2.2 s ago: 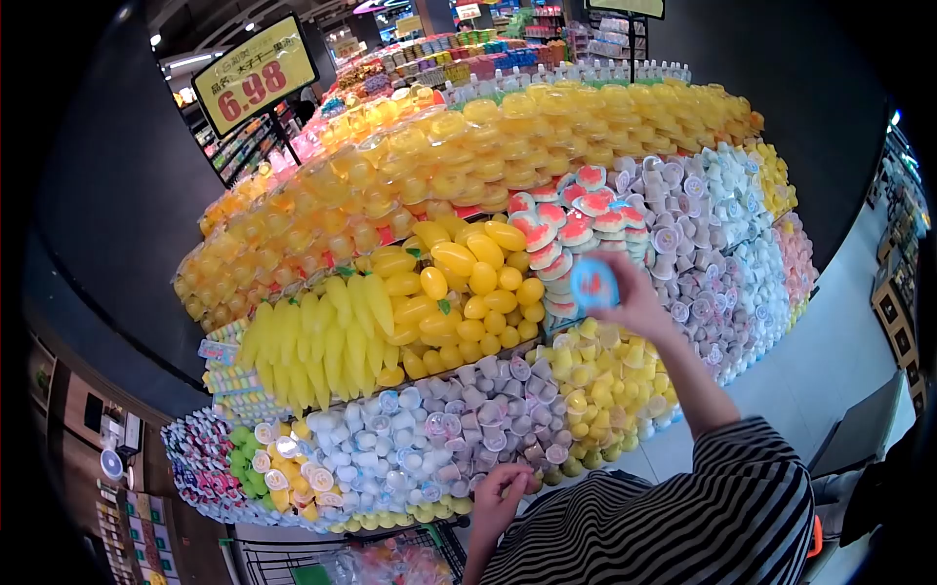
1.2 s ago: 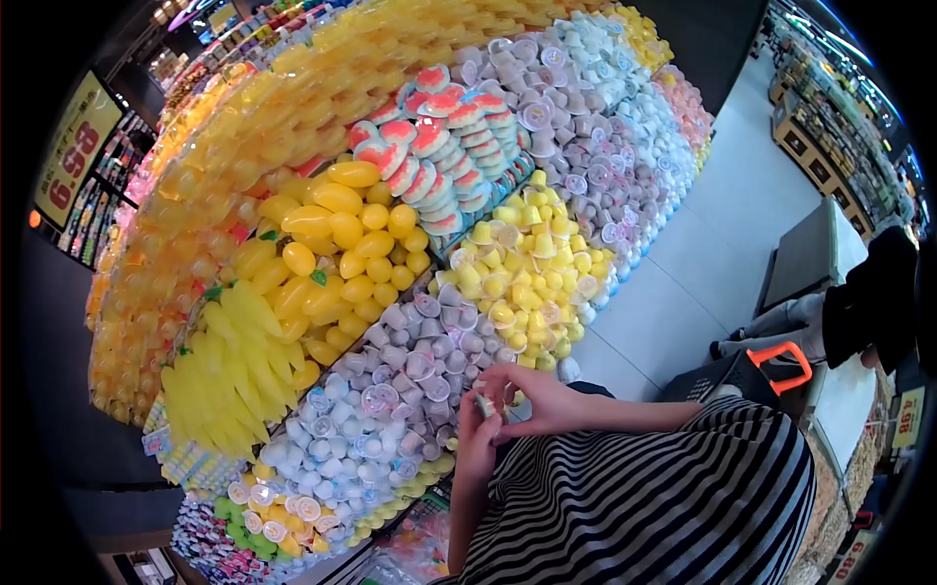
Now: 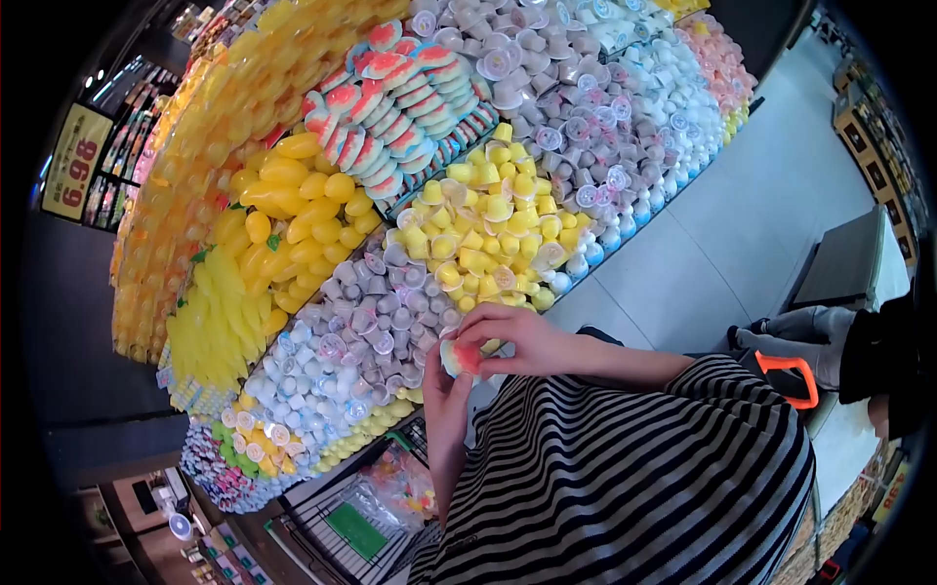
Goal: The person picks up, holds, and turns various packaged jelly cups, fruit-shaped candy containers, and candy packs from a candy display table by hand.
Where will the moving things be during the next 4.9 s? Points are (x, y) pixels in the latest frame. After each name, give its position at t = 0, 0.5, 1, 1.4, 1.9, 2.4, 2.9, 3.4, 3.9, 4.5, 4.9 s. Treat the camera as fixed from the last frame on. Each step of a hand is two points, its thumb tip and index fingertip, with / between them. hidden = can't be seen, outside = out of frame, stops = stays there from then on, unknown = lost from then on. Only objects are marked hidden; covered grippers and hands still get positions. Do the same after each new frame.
flat round red-and-white jelly pack with blue lid: (460, 357) (539, 329) (548, 317) (494, 342) (437, 358) (445, 320) (481, 296) (474, 287) (321, 126) (328, 110) (329, 111)
left hand: (465, 367)/(453, 335) (538, 326)/(532, 297) (540, 347)/(526, 324) (486, 371)/(456, 337) (405, 383)/(389, 355) (392, 348)/(397, 326) (501, 297)/(461, 268) (471, 266)/(469, 245) (359, 92)/(335, 81) (367, 89)/(339, 96) (382, 87)/(370, 86)
right hand: (484, 372)/(465, 348) (578, 323)/(561, 299) (568, 324)/(549, 303) (495, 359)/(475, 338) (424, 375)/(413, 358) (436, 310)/(417, 307) (491, 290)/(483, 277) (531, 228)/(528, 225) (576, 211)/(568, 215) (605, 182)/(614, 204) (593, 186)/(592, 207)

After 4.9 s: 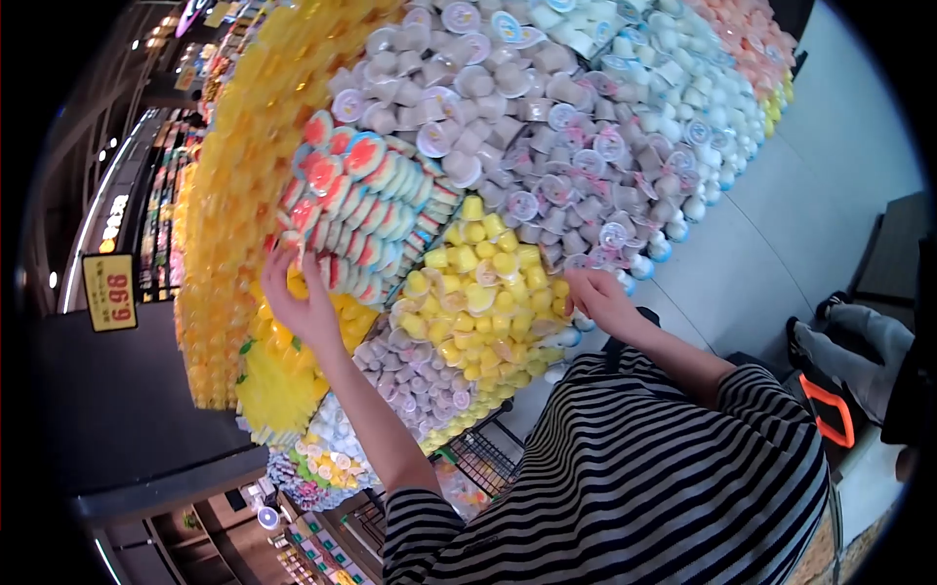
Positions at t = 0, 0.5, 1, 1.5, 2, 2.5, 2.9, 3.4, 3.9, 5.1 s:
flat round red-and-white jelly pack with blue lid: (291, 244) (304, 216) (304, 216) (304, 216) (304, 216) (304, 216) (304, 216) (304, 216) (304, 216) hidden
left hand: (305, 256)/(296, 255) (502, 398)/(508, 402) (511, 390)/(507, 383) (526, 384)/(523, 380) (536, 374)/(535, 372) (533, 375)/(533, 373) (526, 363)/(523, 361) (536, 362)/(540, 359) (546, 370)/(546, 365) (445, 454)/(421, 438)
right hand: (566, 278)/(568, 299) (524, 273)/(517, 280) (438, 504)/(437, 491) (708, 452)/(716, 505) (631, 361)/(642, 383) (595, 187)/(593, 179) (614, 136)/(619, 126) (608, 145)/(603, 143) (556, 191)/(567, 184) (443, 475)/(432, 468)

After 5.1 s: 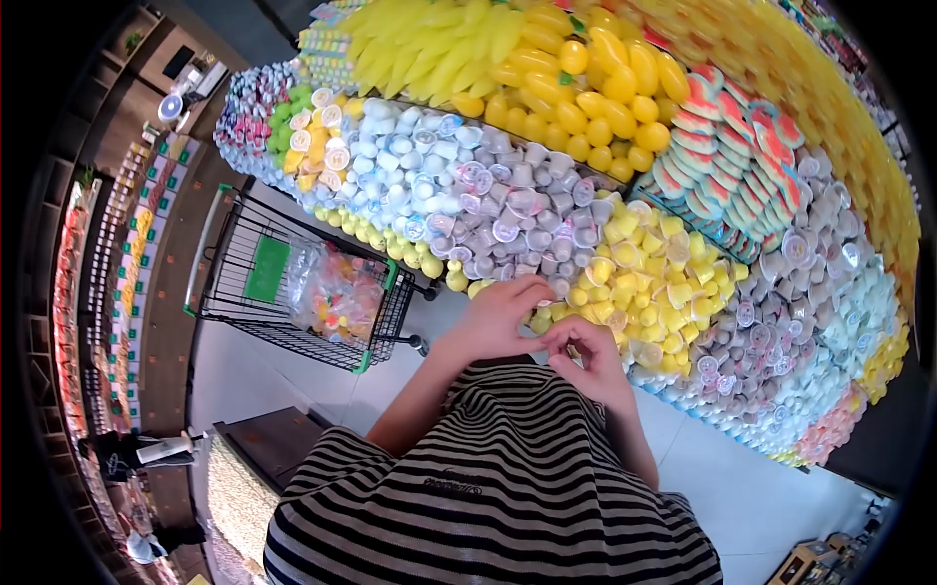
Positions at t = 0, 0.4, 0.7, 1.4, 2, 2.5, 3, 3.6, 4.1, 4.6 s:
purple jelly cup: hidden hidden hidden hidden hidden (521, 165) (511, 248) (528, 264) (521, 188) (512, 193)
left hand: (543, 337)/(552, 299) (450, 276)/(454, 258) (385, 210)/(382, 199) (436, 203)/(440, 196) (509, 173)/(505, 164) (530, 172)/(514, 164) (489, 247)/(516, 245) (474, 293)/(487, 294) (457, 303)/(465, 302) (460, 295)/(467, 297)
right hand: (546, 360)/(546, 342) (488, 333)/(487, 334) (514, 331)/(502, 336) (493, 351)/(500, 343) (526, 363)/(533, 355) (532, 372)/(537, 365) (506, 315)/(524, 292) (535, 272)/(537, 269) (511, 200)/(532, 190) (514, 209)/(515, 210)

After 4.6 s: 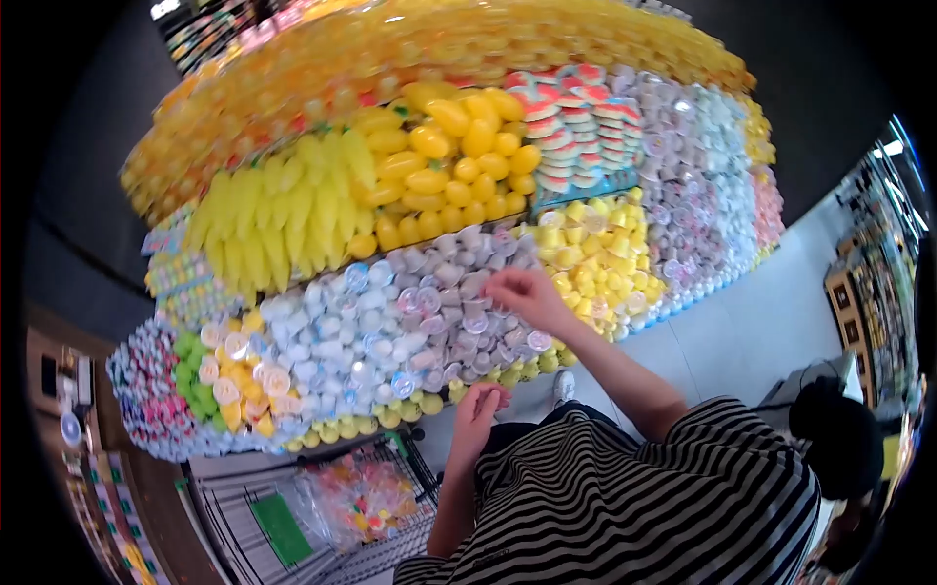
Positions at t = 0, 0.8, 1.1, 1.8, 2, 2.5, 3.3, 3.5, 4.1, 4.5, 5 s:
white jelly cup with blue and yellow lid: hidden hidden hidden (715, 139) (718, 137) (704, 210) (672, 300) (666, 304) (587, 351) (562, 387) (574, 379)
left hand: (498, 395)/(503, 392) (599, 351)/(599, 354) (627, 337)/(627, 339) (656, 325)/(652, 324) (662, 318)/(655, 318) (678, 300)/(674, 300) (675, 305)/(664, 318) (671, 310)/(659, 324) (578, 363)/(580, 377) (576, 396)/(560, 393) (574, 394)/(563, 382)
right hand: (490, 295)/(487, 296) (623, 316)/(606, 311) (683, 248)/(672, 246) (714, 144)/(719, 130) (717, 146)/(720, 131) (708, 224)/(700, 198) (686, 313)/(671, 279) (678, 321)/(662, 285) (596, 366)/(586, 329) (572, 387)/(567, 366) (579, 389)/(577, 365)

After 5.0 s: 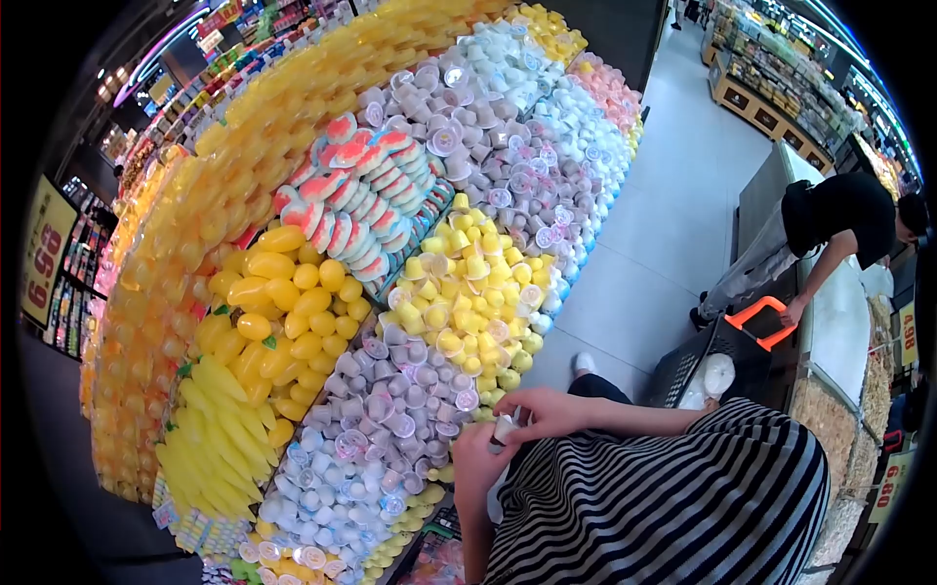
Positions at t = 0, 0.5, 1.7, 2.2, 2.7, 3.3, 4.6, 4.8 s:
white jelly cup with blue and yellow lid: (505, 429) (533, 292) (543, 83) (513, 61) (501, 38) hidden hidden hidden
left hand: (516, 438)/(499, 435) (549, 323)/(529, 316) (577, 283)/(574, 285) (575, 292)/(574, 296) (574, 298)/(571, 301) (570, 294)/(566, 295) (564, 297)/(562, 305) (566, 286)/(564, 295)
right hand: (510, 442)/(499, 415) (550, 300)/(524, 277) (539, 85)/(540, 76) (506, 65)/(507, 57) (507, 37)/(500, 37) (459, 38)/(456, 30) (503, 74)/(504, 88) (528, 186)/(522, 189)

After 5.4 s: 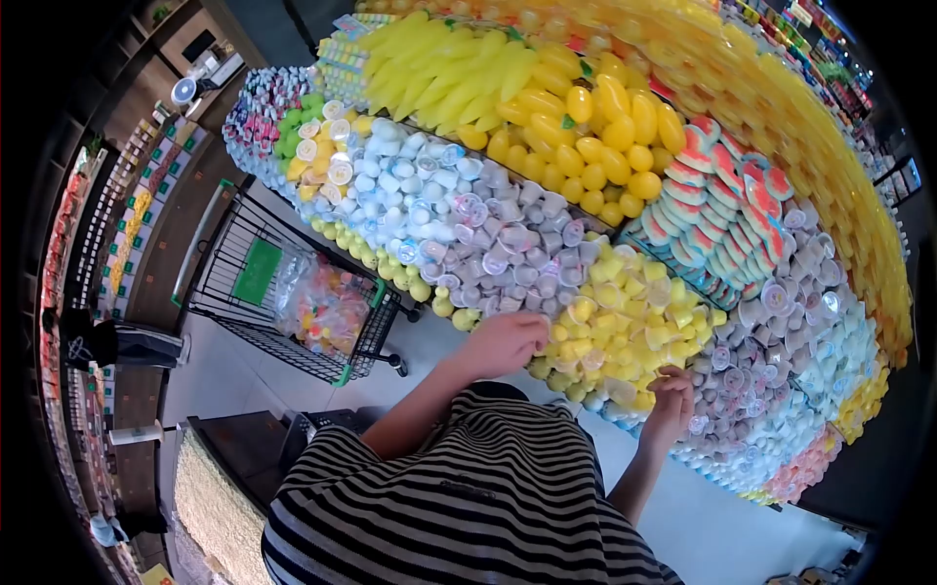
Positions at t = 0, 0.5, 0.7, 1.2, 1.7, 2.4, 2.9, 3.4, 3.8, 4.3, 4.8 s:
small white jelly cup with blue lid: hidden (383, 183) (386, 180) (397, 193) (512, 383) (578, 412) (460, 319) (365, 276) (372, 195) (388, 181) (389, 182)
left hand: (529, 346)/(534, 348) (388, 193)/(378, 176) (390, 185)/(381, 170) (391, 199)/(391, 187) (491, 387)/(502, 380) (458, 415)/(461, 411) (398, 324)/(403, 323) (357, 285)/(369, 261) (371, 206)/(370, 187) (387, 191)/(383, 178) (389, 191)/(388, 174)
right hand: (672, 387)/(666, 386) (588, 375)/(608, 360) (570, 381)/(591, 365) (532, 382)/(554, 366) (503, 396)/(518, 376) (574, 419)/(586, 412) (468, 323)/(453, 318) (362, 289)/(375, 281) (379, 293)/(398, 281) (409, 313)/(422, 304) (417, 317)/(428, 309)

